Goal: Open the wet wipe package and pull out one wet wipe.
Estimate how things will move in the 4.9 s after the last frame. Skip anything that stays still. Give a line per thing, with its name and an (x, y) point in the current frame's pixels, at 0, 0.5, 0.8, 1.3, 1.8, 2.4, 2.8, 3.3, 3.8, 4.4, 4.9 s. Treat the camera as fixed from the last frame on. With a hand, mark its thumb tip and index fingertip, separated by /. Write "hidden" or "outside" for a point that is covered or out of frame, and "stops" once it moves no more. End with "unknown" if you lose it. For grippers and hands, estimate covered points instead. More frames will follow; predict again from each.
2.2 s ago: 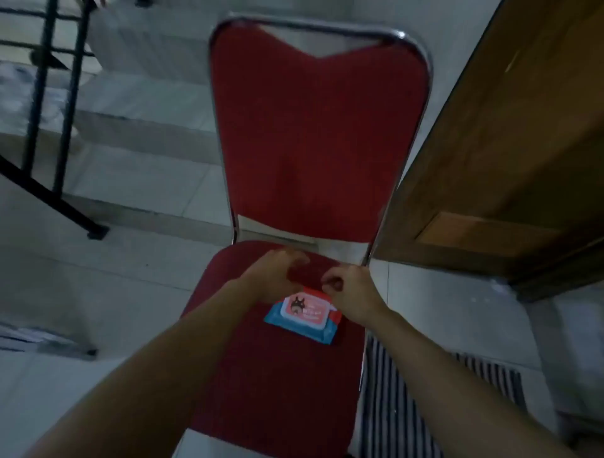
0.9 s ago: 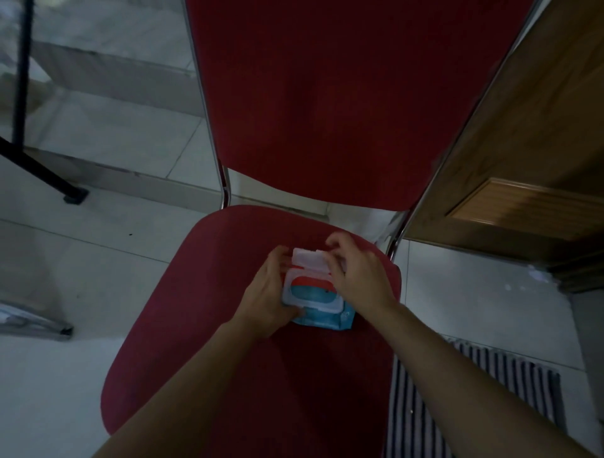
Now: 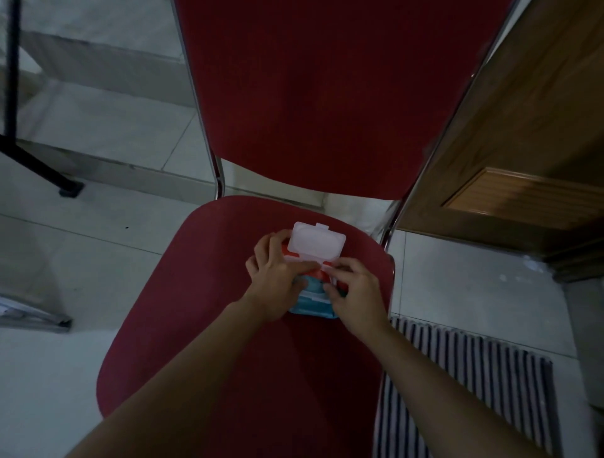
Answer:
white wet wipe: hidden hidden hidden hidden hidden hidden (298, 272) (299, 268) (313, 256) (356, 212) hidden
left hand: (306, 277)/(323, 262) (312, 280)/(319, 266) (303, 288)/(297, 268) (286, 264)/(285, 269) (285, 264)/(285, 272) (286, 264)/(286, 272) (287, 266)/(285, 270) (285, 267)/(282, 272) (287, 267)/(283, 272) (369, 193)/(364, 191) unknown
right hand: (327, 282)/(325, 261) (319, 284)/(319, 273) (304, 273)/(301, 278) (311, 275)/(304, 271) (305, 273)/(303, 270) (307, 273)/(302, 268) (302, 264)/(305, 268) (298, 268)/(296, 261) (319, 245)/(307, 242) (351, 197)/(364, 169) unknown

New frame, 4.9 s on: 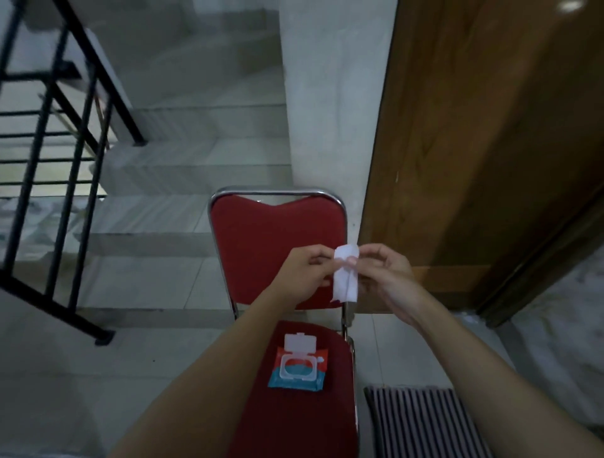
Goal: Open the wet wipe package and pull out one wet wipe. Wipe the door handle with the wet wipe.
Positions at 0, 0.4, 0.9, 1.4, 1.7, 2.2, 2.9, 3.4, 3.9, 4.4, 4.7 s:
white wet wipe: (345, 273) (425, 218) (553, 166) outside outside outside outside outside outside outside outside
left hand: (341, 260)/(343, 262) (426, 203)/(419, 208) (552, 160)/(546, 156) outside outside outside outside outside outside outside outside
right hand: (348, 261)/(349, 252) (432, 205)/(422, 201) (553, 164)/(545, 154) outside outside outside outside outside outside outside outside

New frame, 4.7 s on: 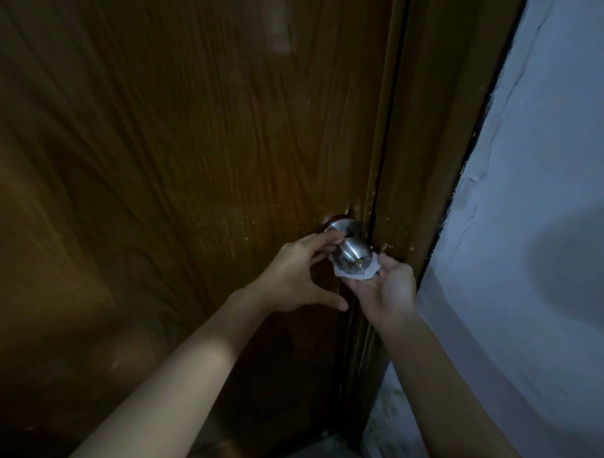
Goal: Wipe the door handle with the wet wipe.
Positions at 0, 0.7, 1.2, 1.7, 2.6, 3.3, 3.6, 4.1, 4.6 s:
white wet wipe: (360, 271) (353, 248) (345, 245) (341, 248) (350, 254) (353, 248) (375, 247) (378, 246) (337, 241)
left hand: (344, 308)/(340, 233) (343, 309)/(343, 233) (344, 306)/(341, 232) (306, 266)/(317, 230) (304, 259)/(309, 210) (350, 254)/(357, 230) (377, 256)/(386, 246) (378, 250)/(383, 253) (333, 251)/(331, 240)
right hand: (373, 255)/(350, 246) (362, 260)/(360, 236) (349, 248)/(340, 232) (339, 267)/(331, 249) (345, 282)/(332, 266) (410, 218)/(415, 172) (409, 215)/(412, 172) stops

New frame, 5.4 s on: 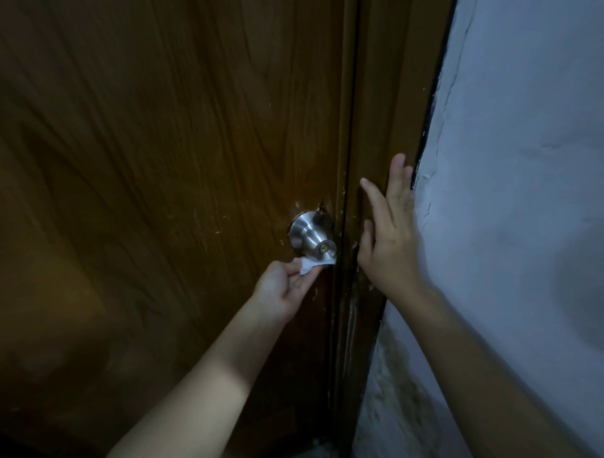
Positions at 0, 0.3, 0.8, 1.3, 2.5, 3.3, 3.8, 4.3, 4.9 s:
white wet wipe: (313, 264) (309, 261) (301, 253) (319, 235) (338, 274) (309, 231) (315, 226) (314, 229) (326, 230)
left hand: (307, 264)/(313, 255) (295, 259)/(303, 251) (289, 252)/(295, 245) (311, 227)/(317, 215) (328, 275)/(301, 256) (329, 253)/(297, 202) (328, 254)/(297, 203) (314, 238)/(297, 201) (323, 249)/(298, 201)
right hand: (374, 213)/(367, 175) (371, 227)/(356, 195) (336, 245)/(326, 222) (335, 253)/(323, 230) (332, 271)/(342, 259) (312, 218)/(309, 214) (326, 221)/(322, 220) (303, 238)/(309, 219) (321, 235)/(325, 217)

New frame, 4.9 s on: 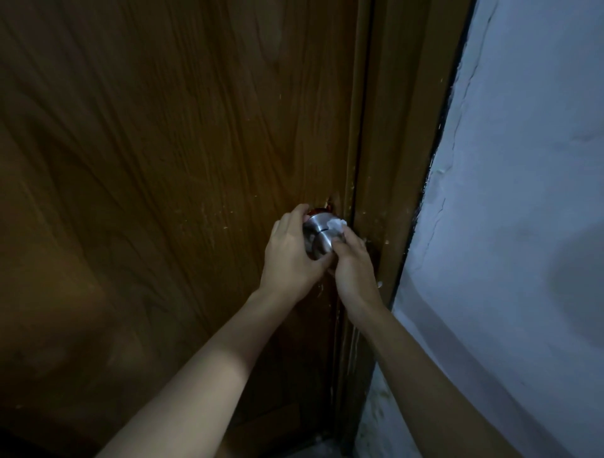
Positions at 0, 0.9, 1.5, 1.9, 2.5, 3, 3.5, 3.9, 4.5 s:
white wet wipe: (336, 228) (308, 254) (304, 241) (311, 219) (310, 210) (297, 226) (317, 216) (309, 249) (322, 262)
left hand: (334, 247)/(308, 198) (333, 250)/(306, 200) (304, 237)/(304, 229) (312, 244)/(337, 218) (299, 249)/(342, 203) (288, 269)/(307, 217) (310, 252)/(324, 199) (310, 267)/(289, 241) (300, 257)/(313, 247)
right hand: (332, 233)/(335, 214) (319, 240)/(315, 239) (317, 232)/(306, 246) (313, 250)/(322, 235) (311, 245)/(323, 230) (309, 239)/(324, 228) (311, 245)/(318, 232) (308, 252)/(320, 239) (321, 260)/(333, 243)

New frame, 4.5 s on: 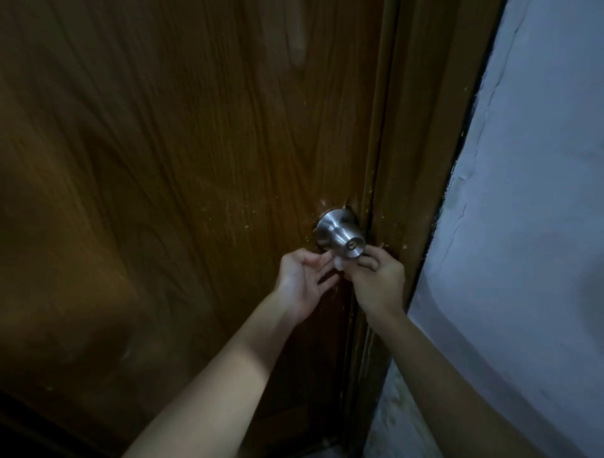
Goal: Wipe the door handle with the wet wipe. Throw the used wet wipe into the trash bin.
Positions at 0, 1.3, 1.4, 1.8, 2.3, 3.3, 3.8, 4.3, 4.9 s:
white wet wipe: (339, 263) (361, 258) (346, 259) (346, 266) (361, 240) (334, 256) (312, 257) (255, 295) outside
left hand: (318, 257)/(330, 247) (334, 240)/(345, 248) (334, 239)/(348, 249) (334, 239)/(347, 250) (327, 239)/(340, 250) (298, 259)/(321, 273) (305, 258)/(311, 246) (234, 282)/(244, 282) outside
right hand: (338, 260)/(350, 244) (364, 260)/(367, 244) (349, 263)/(351, 247) (348, 276)/(344, 263) (369, 248)/(367, 231) (339, 257)/(333, 252) (320, 264)/(310, 249) (285, 280)/(270, 288) outside

